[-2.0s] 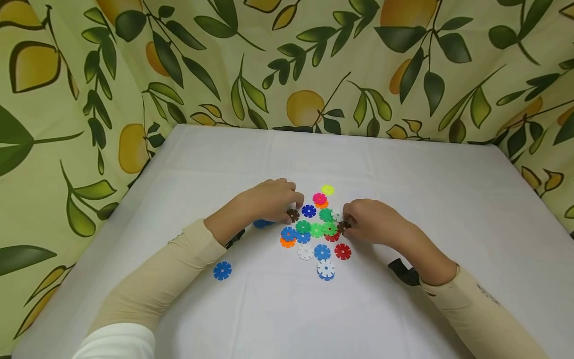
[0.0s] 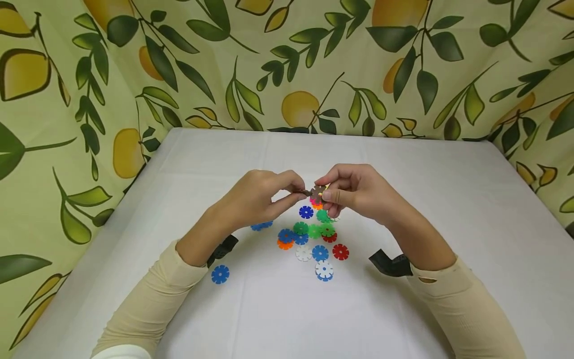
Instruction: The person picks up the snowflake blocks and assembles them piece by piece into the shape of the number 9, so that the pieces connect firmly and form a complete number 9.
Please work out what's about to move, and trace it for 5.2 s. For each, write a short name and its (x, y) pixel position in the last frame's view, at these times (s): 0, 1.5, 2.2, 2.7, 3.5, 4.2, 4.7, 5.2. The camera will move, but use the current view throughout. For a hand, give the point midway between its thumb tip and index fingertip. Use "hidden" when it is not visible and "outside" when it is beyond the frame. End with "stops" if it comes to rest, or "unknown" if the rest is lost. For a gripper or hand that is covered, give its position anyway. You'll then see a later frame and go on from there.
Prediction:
brown snowflake block: (304, 191) (289, 199) (283, 187) (281, 187) (282, 189) (279, 193) stops
brown snowflake block: (317, 193) (303, 200) (295, 190) (293, 191) (292, 192) (292, 196) (298, 196) (297, 195)
red snowflake block: (329, 237) (329, 237) (329, 237) (325, 237) (338, 221) (327, 194) (317, 197) (315, 197)
right hand: (323, 194) (314, 200) (323, 220) (337, 240) (331, 235) (332, 198) (323, 205) (319, 208)

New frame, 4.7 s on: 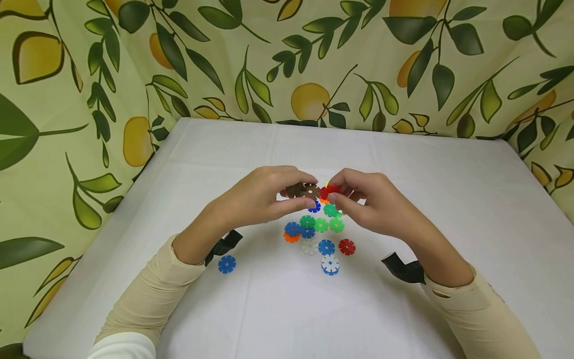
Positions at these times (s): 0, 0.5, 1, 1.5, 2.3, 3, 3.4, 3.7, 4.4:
brown snowflake block: (294, 190) (291, 190) (288, 193) (282, 200) (289, 203) (295, 206) (300, 208) (299, 209) (297, 213)
brown snowflake block: (309, 190) (308, 189) (304, 196) (295, 199) hidden hidden hidden hidden hidden
red snowflake block: (328, 191) (326, 192) (319, 197) (311, 192) (308, 186) (306, 186) (309, 190) (311, 192) (308, 201)
red snowflake block: (346, 246) (346, 246) (346, 246) (346, 246) (343, 245) (333, 194) (329, 195) (328, 198) (323, 205)
right hand: (333, 200) (330, 203) (325, 207) (319, 201) (348, 252) (338, 198) (338, 194) (335, 194) (327, 203)

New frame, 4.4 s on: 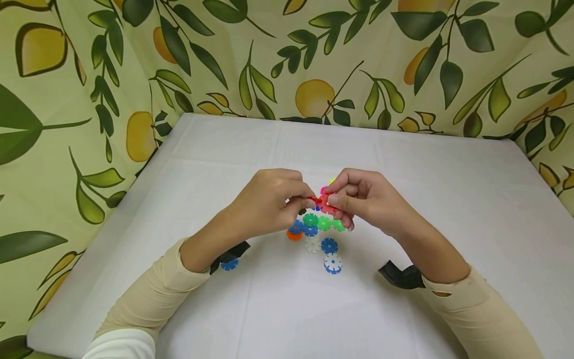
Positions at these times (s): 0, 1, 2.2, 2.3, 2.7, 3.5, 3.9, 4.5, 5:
brown snowflake block: (301, 211) (299, 215) (275, 194) (276, 194) hidden hidden hidden hidden hidden
brown snowflake block: hidden (303, 202) (279, 186) (280, 186) hidden hidden hidden hidden hidden
red snowflake block: (314, 200) (310, 190) (286, 160) (286, 160) (290, 170) (294, 175) (293, 177) (291, 179) (290, 181)
red snowflake block: (328, 204) (326, 184) (304, 159) (304, 160) (308, 170) (312, 174) (311, 177) (309, 179) (307, 181)
pink snowflake block: (326, 190) (326, 190) (327, 188) (327, 189) (333, 187) (332, 171) (329, 172) (325, 176) (321, 178)
left hand: (316, 204) (312, 185) (310, 162) (311, 164) (317, 172) (323, 178) (321, 180) (321, 184) (319, 185)
right hand: (332, 202) (332, 179) (329, 190) (331, 191) (338, 187) (335, 180) (331, 183) (329, 186) (324, 188)

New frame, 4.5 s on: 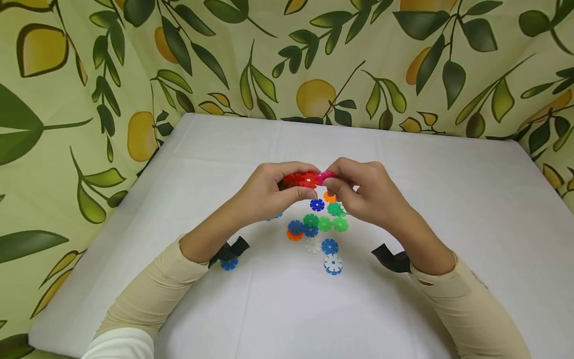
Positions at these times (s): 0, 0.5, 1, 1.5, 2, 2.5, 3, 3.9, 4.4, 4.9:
red snowflake block: (291, 179) (291, 181) (289, 183) (284, 186) (282, 185) (282, 184) (279, 179) (283, 202) stops
red snowflake block: (309, 179) (307, 182) (305, 182) (294, 182) (292, 181) (290, 180) (291, 184) (293, 191) stops
pink snowflake block: (326, 177) (322, 179) (321, 181) (313, 183) (313, 182) (312, 180) (309, 177) (304, 181) stops
neon yellow snowflake block: (333, 183) (333, 183) (333, 183) (348, 192) (361, 200) (359, 202) (346, 188) (325, 178) (322, 182) (319, 182)
left hand: (321, 185) (319, 186) (319, 189) (312, 187) (312, 185) (312, 185) (311, 178) (307, 180) stops
right hand: (329, 186) (324, 189) (335, 187) (344, 195) (365, 202) (363, 208) (351, 195) (329, 187) (326, 191) (323, 189)

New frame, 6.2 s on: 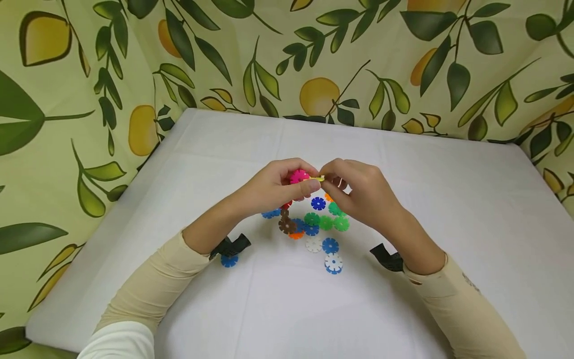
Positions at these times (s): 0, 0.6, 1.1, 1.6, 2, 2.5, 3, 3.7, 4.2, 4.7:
brown snowflake block: (287, 225) hidden hidden hidden hidden hidden hidden hidden hidden (277, 212)
red snowflake block: (286, 204) (291, 190) (291, 186) (291, 187) (291, 187) (290, 189) (291, 189) (280, 181) (280, 181) hidden
neon yellow snowflake block: (317, 178) (312, 188) (313, 190) (313, 190) (312, 189) (313, 190) (313, 190) (306, 176) (306, 178) (306, 185)
dark blue snowflake block: (317, 203) (320, 203) (321, 209) (324, 209) (323, 211) (323, 213) (323, 213) (325, 176) (323, 178) (322, 183)
left hand: (322, 183) (320, 191) (321, 194) (321, 194) (321, 195) (321, 196) (321, 195) (314, 180) (314, 182) (315, 191)
right hand: (323, 183) (325, 210) (327, 212) (328, 213) (327, 214) (327, 218) (324, 217) (327, 185) (326, 188) (326, 192)

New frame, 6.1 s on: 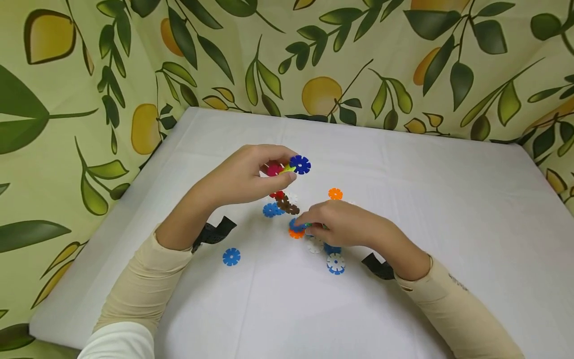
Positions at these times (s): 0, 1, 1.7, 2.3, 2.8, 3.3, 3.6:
brown snowflake block: (292, 209) (292, 217) (299, 206) (304, 204) (300, 201) (297, 208) (321, 243)
brown snowflake block: (284, 203) (284, 210) (288, 201) (294, 199) (293, 197) (302, 221) (307, 236)
red snowflake block: (278, 194) (276, 200) (279, 194) (288, 194) (291, 206) (294, 219) (295, 226)
pink snowflake block: (272, 169) (273, 172) (277, 175) (281, 178) (279, 183) (285, 185) (292, 200)
neon yellow snowflake block: (288, 171) (290, 172) (286, 180) hidden hidden (296, 180) (300, 188)
dark blue snowflake block: (300, 165) (300, 167) (301, 166) (309, 177) (310, 184) (312, 183) (311, 175)
orange snowflake block: (297, 234) (303, 244) (321, 190) (323, 185) (321, 193) (321, 193) (327, 174)
light blue snowflake block: (296, 225) (301, 211) stops
left hand: (299, 172) (300, 174) (301, 170) (310, 179) (312, 183) (316, 185) (314, 177)
right hand: (305, 231) (306, 249) (323, 207) (328, 202) (327, 208) (328, 205) (334, 184)

